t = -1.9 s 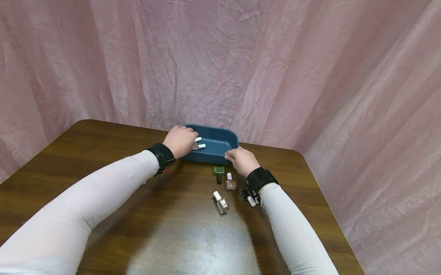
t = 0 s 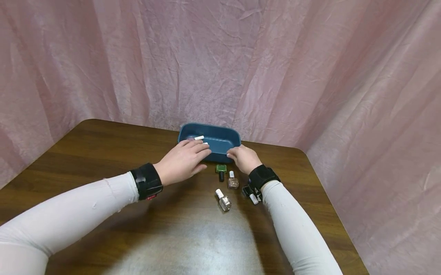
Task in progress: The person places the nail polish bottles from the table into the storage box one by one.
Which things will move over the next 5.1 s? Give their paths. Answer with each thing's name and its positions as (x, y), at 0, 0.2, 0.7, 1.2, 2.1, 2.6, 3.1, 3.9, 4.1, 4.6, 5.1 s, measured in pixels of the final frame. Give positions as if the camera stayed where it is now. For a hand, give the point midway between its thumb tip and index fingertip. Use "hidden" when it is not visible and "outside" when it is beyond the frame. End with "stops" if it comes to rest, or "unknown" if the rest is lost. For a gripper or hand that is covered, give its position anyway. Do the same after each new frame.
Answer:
glitter nail polish bottle with white cap: (224, 201) (224, 201) (224, 201) (224, 201) (224, 201) (225, 203) (225, 204) (225, 205) (224, 204) (222, 192) (218, 180)
left hand: (206, 159) (209, 163) (216, 177) (222, 188) (225, 201) (223, 203) (221, 203) (221, 206) (220, 204) (218, 194) (214, 182)

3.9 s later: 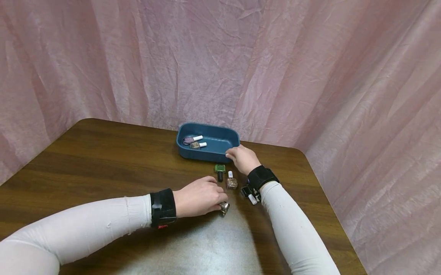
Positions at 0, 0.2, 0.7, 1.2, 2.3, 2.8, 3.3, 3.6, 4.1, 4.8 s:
glitter nail polish bottle with white cap: (224, 205) (223, 204) (221, 193) (217, 180) (210, 154) (207, 144) (207, 141) (207, 141) (206, 144) (205, 145)
left hand: (220, 206) (219, 204) (217, 194) (213, 182) (206, 157) (204, 147) (202, 143) (203, 144) stops

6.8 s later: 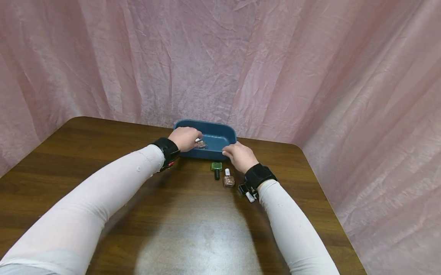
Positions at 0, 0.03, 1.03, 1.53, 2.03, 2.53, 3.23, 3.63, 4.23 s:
left hand: (199, 143) (198, 143) (198, 138) (197, 138) (199, 143) (204, 149) (213, 161) (216, 169) (221, 174)

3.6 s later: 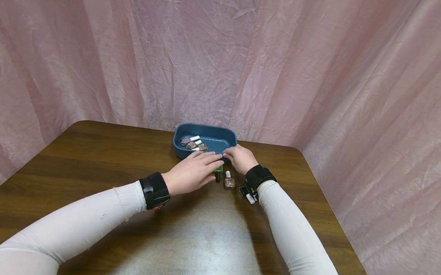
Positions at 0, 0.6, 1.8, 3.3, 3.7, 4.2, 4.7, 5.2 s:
left hand: (217, 170) (221, 176) (224, 178) (216, 177) (214, 175) (209, 176) stops

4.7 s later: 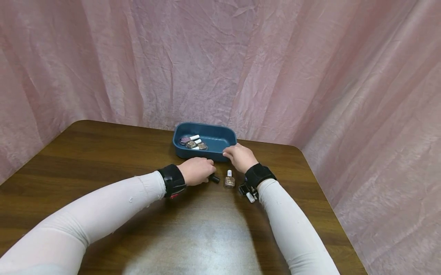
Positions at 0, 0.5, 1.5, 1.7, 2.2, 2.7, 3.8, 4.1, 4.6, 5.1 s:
green nail polish bottle with black cap: (212, 177) (213, 178) (207, 168) (206, 166) (207, 156) (205, 145) (204, 133) stops
left hand: (207, 178) (209, 178) (205, 170) (204, 167) (205, 157) (204, 146) (203, 134) (203, 133) (202, 133) (199, 135)

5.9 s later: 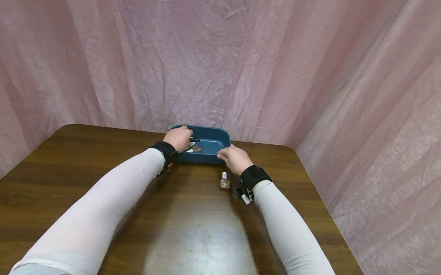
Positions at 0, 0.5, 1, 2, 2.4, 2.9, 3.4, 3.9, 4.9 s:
left hand: (190, 142) (189, 142) (189, 142) (190, 136) (190, 138) (190, 142) (190, 150) (184, 154) (184, 152)

